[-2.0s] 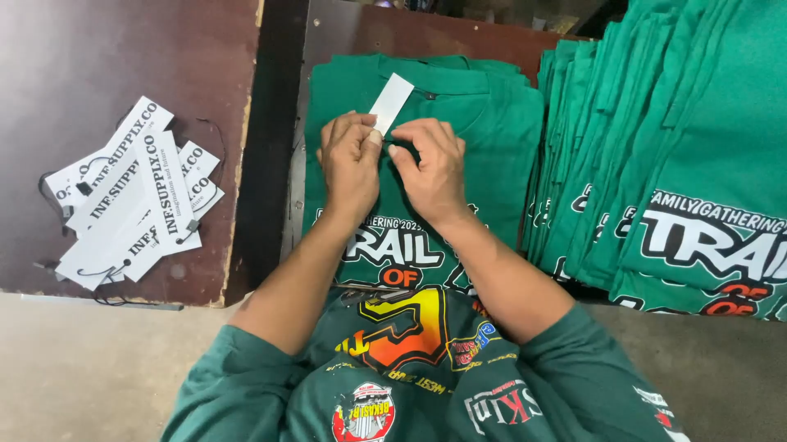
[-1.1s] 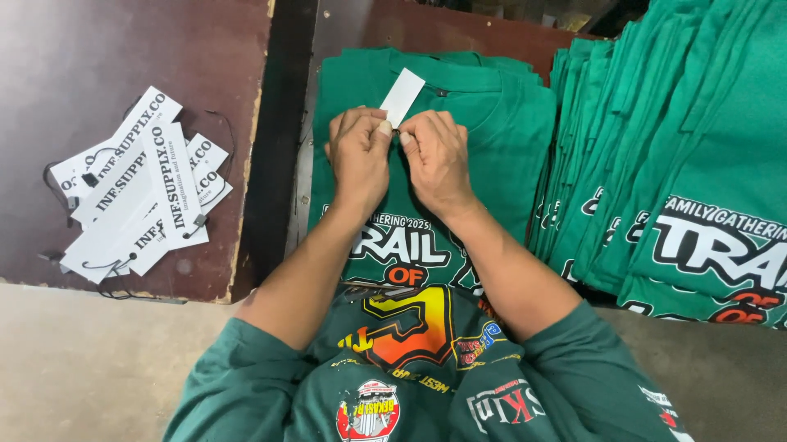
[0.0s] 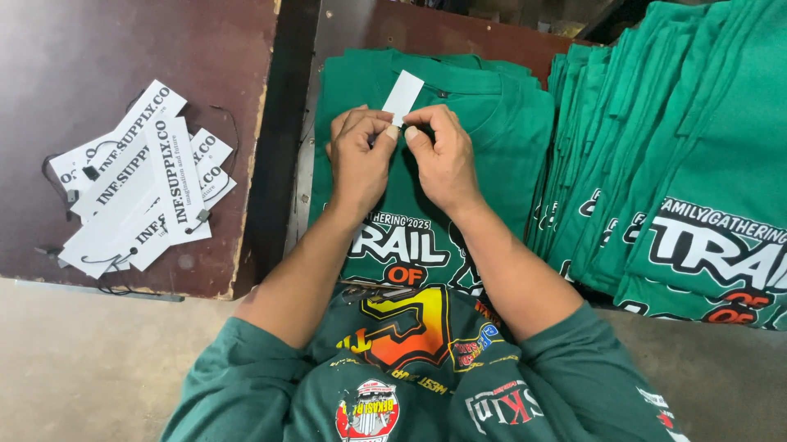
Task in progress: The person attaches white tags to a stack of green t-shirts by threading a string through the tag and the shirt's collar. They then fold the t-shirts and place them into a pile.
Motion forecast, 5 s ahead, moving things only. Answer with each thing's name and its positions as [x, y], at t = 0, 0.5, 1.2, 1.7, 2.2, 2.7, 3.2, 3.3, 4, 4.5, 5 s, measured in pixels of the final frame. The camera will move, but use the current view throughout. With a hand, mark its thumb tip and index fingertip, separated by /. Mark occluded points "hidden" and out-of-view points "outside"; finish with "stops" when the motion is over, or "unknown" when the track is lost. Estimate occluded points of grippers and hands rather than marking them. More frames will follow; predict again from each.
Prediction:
right hand: [411, 128]/[408, 124] [408, 131]/[405, 136] [401, 129]/[403, 136] [403, 130]/[399, 130] [409, 130]/[410, 107] [400, 138]/[395, 104] [405, 123]/[398, 103] [406, 123]/[400, 101] [403, 138]/[409, 122] [404, 135]/[408, 130] [403, 138]/[402, 132]

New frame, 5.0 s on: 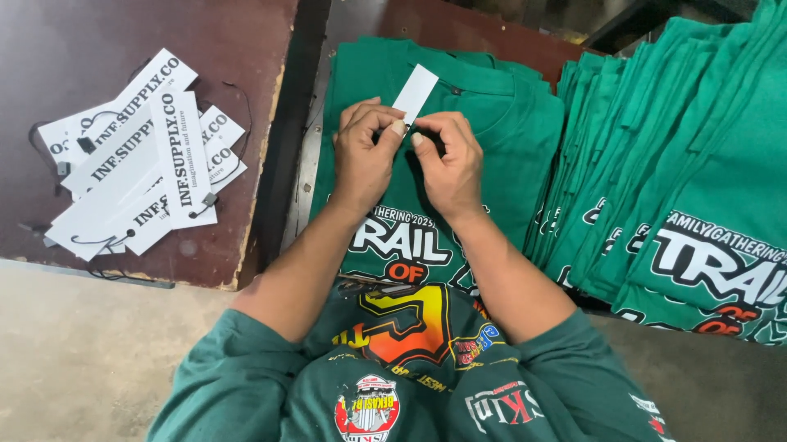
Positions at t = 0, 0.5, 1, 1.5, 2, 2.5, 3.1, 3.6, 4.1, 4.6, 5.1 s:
right hand: [418, 132]/[417, 126] [416, 132]/[413, 130] [421, 119]/[419, 119] [419, 125]/[418, 126] [416, 125]/[415, 126] [408, 129]/[409, 132] [416, 131]/[416, 122] [432, 122]/[438, 108] [411, 131]/[424, 106] stops

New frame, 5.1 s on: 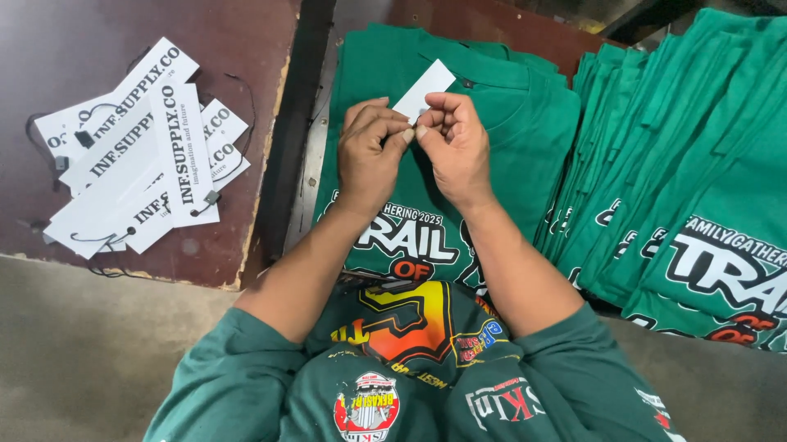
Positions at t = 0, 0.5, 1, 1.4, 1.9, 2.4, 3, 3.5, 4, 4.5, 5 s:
right hand: [422, 129]/[430, 98] [421, 128]/[428, 97] [423, 127]/[426, 99] [421, 131]/[428, 98] [418, 131]/[427, 95] [418, 131]/[429, 94] [423, 127]/[427, 101] [425, 127]/[432, 105] [426, 125]/[434, 108] [429, 123]/[440, 109] [427, 126]/[433, 116]

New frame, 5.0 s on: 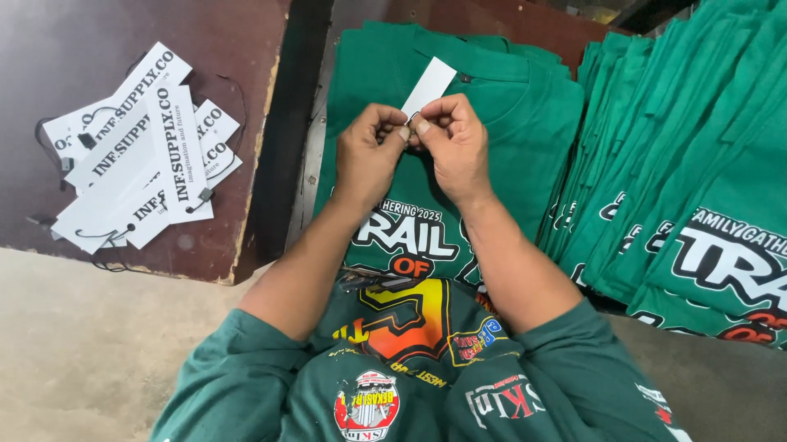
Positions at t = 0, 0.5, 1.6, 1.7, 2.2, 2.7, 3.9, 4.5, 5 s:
white hang tag with black string: [424, 96] [423, 101] [431, 108] [432, 110] [433, 114] [436, 117] [448, 105] stops
left hand: [404, 132]/[405, 121] [404, 129]/[406, 119] [403, 130]/[400, 123] [403, 133]/[400, 126] [403, 130]/[400, 120] [422, 138]/[416, 132] [438, 103]/[441, 106] [445, 111]/[445, 109] [431, 108]/[433, 99]
right hand: [422, 122]/[427, 112] [420, 127]/[422, 123] [422, 118]/[408, 100] [418, 121]/[409, 108] [416, 127]/[414, 127] [420, 125]/[415, 123] [454, 99]/[445, 110] stops

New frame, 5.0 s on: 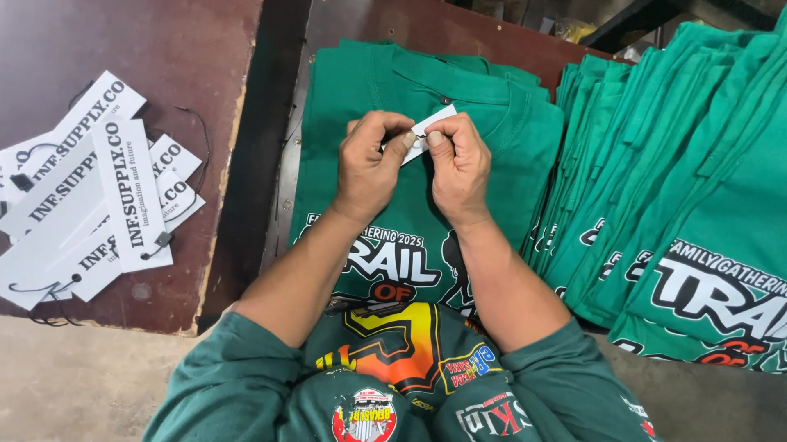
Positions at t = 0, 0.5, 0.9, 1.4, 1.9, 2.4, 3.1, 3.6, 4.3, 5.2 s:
left hand: [409, 134]/[411, 126] [407, 131]/[405, 122] [405, 133]/[407, 124] [410, 138]/[412, 127] [414, 134]/[418, 127] [414, 130]/[417, 131] [415, 129]/[411, 137] [413, 129]/[408, 136] [419, 133]/[413, 142] [408, 136]/[412, 133]
right hand: [434, 127]/[426, 133] [419, 134]/[420, 136] [423, 135]/[424, 143] [430, 132]/[430, 141] [434, 129]/[426, 139] [433, 127]/[424, 137] [437, 129]/[431, 122] [425, 138]/[418, 134] stops

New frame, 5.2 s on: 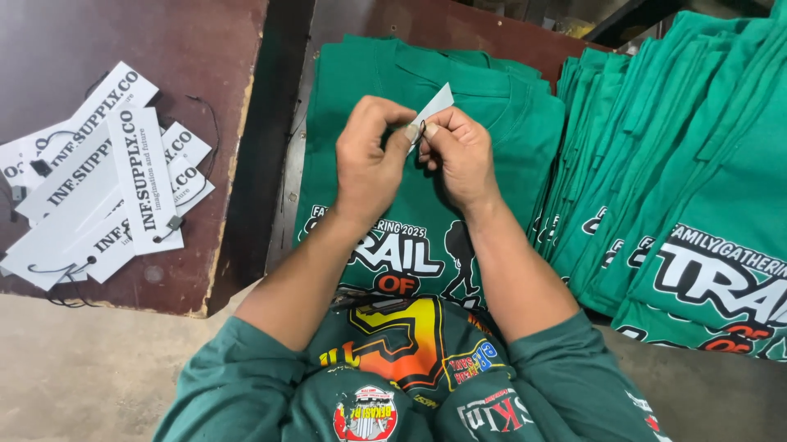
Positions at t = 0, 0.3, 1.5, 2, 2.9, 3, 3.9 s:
white hang tag with black string: [427, 117] [425, 117] [425, 125] [426, 127] [421, 127] [421, 127] [411, 128]
left hand: [411, 124]/[415, 120] [419, 137]/[419, 135] [389, 128]/[394, 125] [397, 131]/[404, 132] [396, 141]/[401, 143] [398, 142]/[401, 145] [402, 157]/[405, 156]
right hand: [427, 128]/[423, 131] [425, 131]/[423, 135] [421, 136]/[419, 140] [423, 135]/[419, 140] [424, 138]/[419, 146] [425, 142]/[424, 150] [429, 152]/[423, 158]

